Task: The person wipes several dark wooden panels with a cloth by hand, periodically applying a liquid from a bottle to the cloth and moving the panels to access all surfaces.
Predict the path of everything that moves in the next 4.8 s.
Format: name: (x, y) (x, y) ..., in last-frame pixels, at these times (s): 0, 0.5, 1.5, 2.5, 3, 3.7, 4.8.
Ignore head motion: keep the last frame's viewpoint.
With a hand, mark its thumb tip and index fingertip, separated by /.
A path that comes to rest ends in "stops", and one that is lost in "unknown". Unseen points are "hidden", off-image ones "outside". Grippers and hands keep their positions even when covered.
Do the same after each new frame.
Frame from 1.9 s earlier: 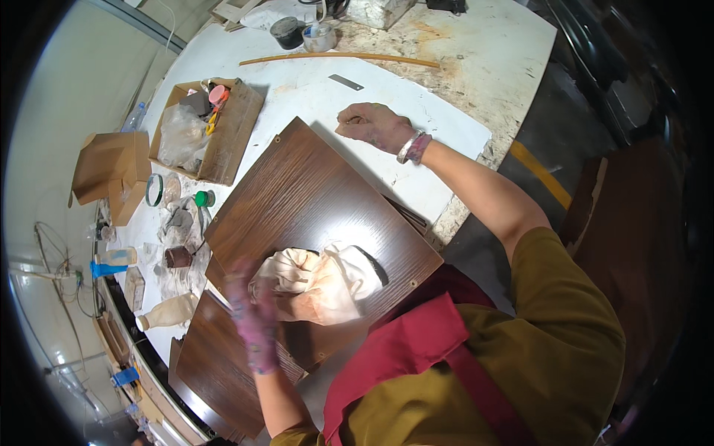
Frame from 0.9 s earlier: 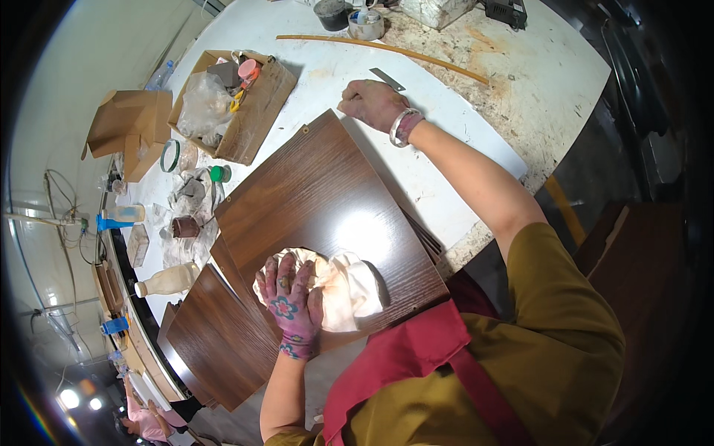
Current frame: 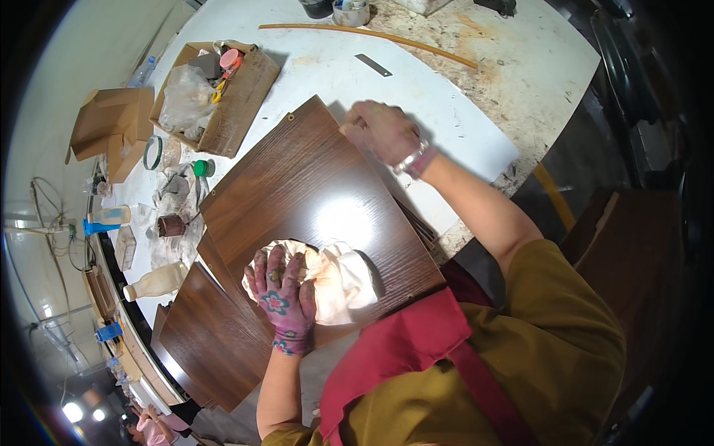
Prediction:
small sandpaper piece: (345, 129) (362, 145) (362, 153) (318, 95) (424, 216) (408, 158) (421, 196)
left hand: (310, 277)/(299, 254) (305, 278)/(295, 254) (300, 277)/(293, 253) (303, 279)/(295, 255) (297, 273)/(291, 251) (330, 289)/(311, 259) (323, 285)/(304, 256)
right hand: (347, 130)/(354, 124) (366, 150)/(374, 145) (366, 158)/(363, 144) (316, 100)/(318, 92) (425, 212)/(422, 201) (409, 167)/(408, 149) (423, 205)/(419, 185)

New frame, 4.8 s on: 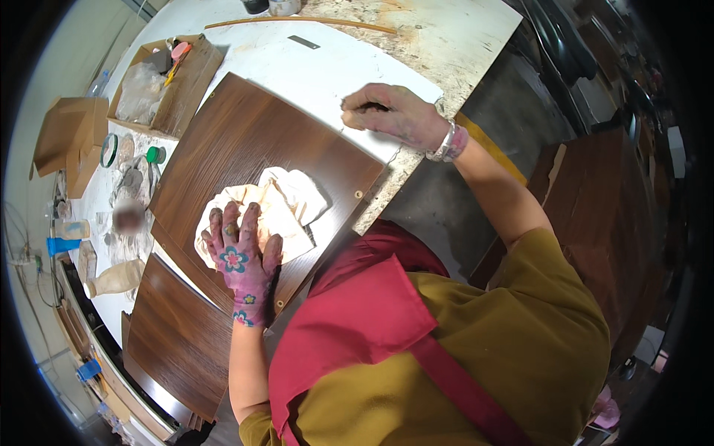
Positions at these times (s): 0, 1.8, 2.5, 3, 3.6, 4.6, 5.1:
stained white cloth: (273, 215) (256, 220) (275, 210) (370, 142) (438, 94) (371, 113) (284, 119)
dark wooden panel: (262, 184) (249, 186) (238, 179) (238, 179) (238, 179) (259, 182) (257, 177)
left hand: (273, 237)/(251, 207) (236, 247)/(198, 220) (178, 172)/(191, 164) (304, 187)/(298, 160) (378, 85)/(358, 49) (194, 123)/(179, 116) (211, 112)/(196, 114)
right hand: (349, 119)/(345, 111) (237, 223)/(231, 207) (269, 164)/(255, 155) (437, 69)/(405, 51) (457, 79)/(440, 53) (381, 130)/(368, 76) (288, 124)/(269, 101)

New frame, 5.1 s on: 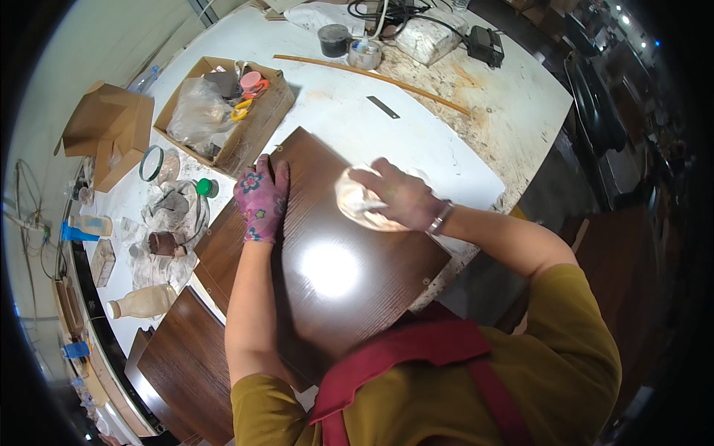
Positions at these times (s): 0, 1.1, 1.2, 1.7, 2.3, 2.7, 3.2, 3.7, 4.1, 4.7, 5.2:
stained white cloth: (366, 198) (430, 142) (445, 154) (478, 171) (474, 212) (492, 184) (308, 169) (468, 270) (312, 336) (470, 286) (453, 260)
dark wooden panel: (324, 245) (326, 243) (338, 247) (338, 247) (338, 247) (338, 247) (323, 265) (318, 263) (323, 258) (317, 268) (305, 281)
left hand: (282, 163)/(263, 158) (273, 168)/(258, 153) (286, 171)/(284, 153) (455, 205)/(429, 181) (469, 205)/(456, 191) (300, 265)/(284, 242) (255, 276)/(239, 257) (254, 269)/(233, 254) (251, 268)/(232, 253) (277, 272)/(262, 248) (330, 273)/(315, 243)
right hand: (368, 203)/(354, 176) (434, 96)/(410, 96) (455, 109)/(426, 105) (503, 149)/(479, 141) (497, 232)/(493, 182) (513, 185)/(502, 165) (313, 173)/(290, 137) (466, 269)/(436, 248) (303, 340)/(279, 327) (471, 298)/(487, 259) (464, 251)/(468, 219)

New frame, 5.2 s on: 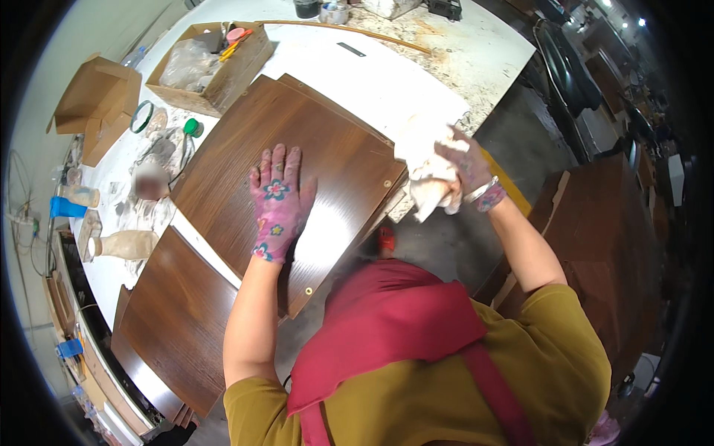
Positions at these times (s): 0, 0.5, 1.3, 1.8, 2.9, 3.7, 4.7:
stained white cloth: (428, 162) (399, 169) (448, 220) (429, 182) (437, 198) (429, 205) (352, 75)
left hand: (309, 180)/(294, 150) (316, 181)/(298, 149) (314, 177)/(287, 149) (306, 194)/(308, 176) (405, 121)/(411, 127) (425, 131)/(423, 121) (278, 167)/(263, 141)
right hand: (437, 146)/(437, 126) (408, 171)/(389, 158) (450, 221)/(430, 207) (446, 185)/(439, 157) (512, 143)/(495, 124) (465, 182)/(439, 158) (350, 94)/(335, 69)

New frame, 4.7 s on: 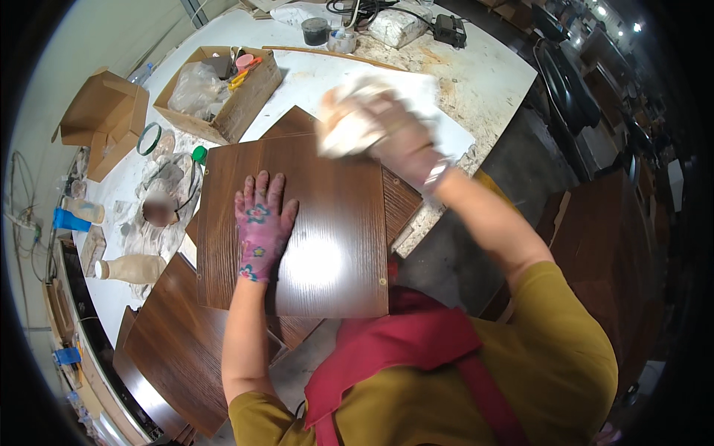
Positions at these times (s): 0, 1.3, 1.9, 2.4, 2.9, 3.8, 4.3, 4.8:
stained white cloth: (363, 115) (389, 161) (256, 156) (264, 145) (261, 147) (318, 91) (347, 154) (333, 118)
dark wooden panel: (296, 223) (294, 222) (282, 240) (275, 233) (278, 228) (295, 217) (293, 224) (292, 236)
left hand: (289, 203)/(274, 176) (219, 270)/(198, 260) (272, 227)/(257, 205) (290, 222)/(279, 196) (292, 222)/(281, 196) (290, 224)/(281, 197) (281, 217)/(283, 195) (214, 267)/(193, 257)
right hand: (360, 135)/(346, 109) (395, 176)/(384, 151) (261, 162)/(254, 151) (258, 166)/(253, 158) (255, 170)/(252, 164) (309, 94)/(311, 81) (339, 170)/(337, 161) (323, 123)/(320, 97)

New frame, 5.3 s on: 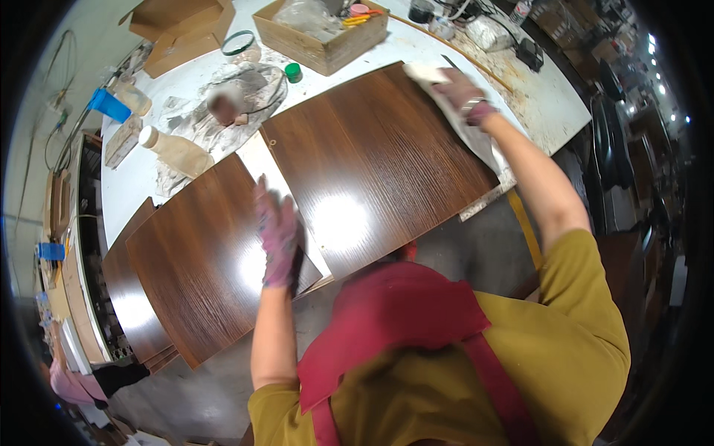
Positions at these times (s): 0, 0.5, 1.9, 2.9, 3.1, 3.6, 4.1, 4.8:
stained white cloth: (441, 93) (495, 143) (373, 100) (486, 112) (511, 77) (483, 130) (480, 131) (468, 146)
dark wooden panel: (206, 259) (214, 254) (156, 293) (368, 152) (380, 146) (377, 154) (378, 163) (373, 163)
left hand: (288, 198)/(263, 179) (185, 351)/(189, 345) (112, 416)/(91, 387) (288, 214)/(258, 204) (293, 233)/(284, 237) (312, 238)/(303, 243) (295, 111)/(275, 101) (359, 140)/(345, 113)
right hand: (430, 82)/(440, 66) (484, 125)/(490, 110) (364, 55)/(332, 45) (481, 85)/(470, 76) (503, 61)/(496, 49) (454, 120)/(444, 105) (456, 118)/(449, 106) (470, 173)/(454, 161)

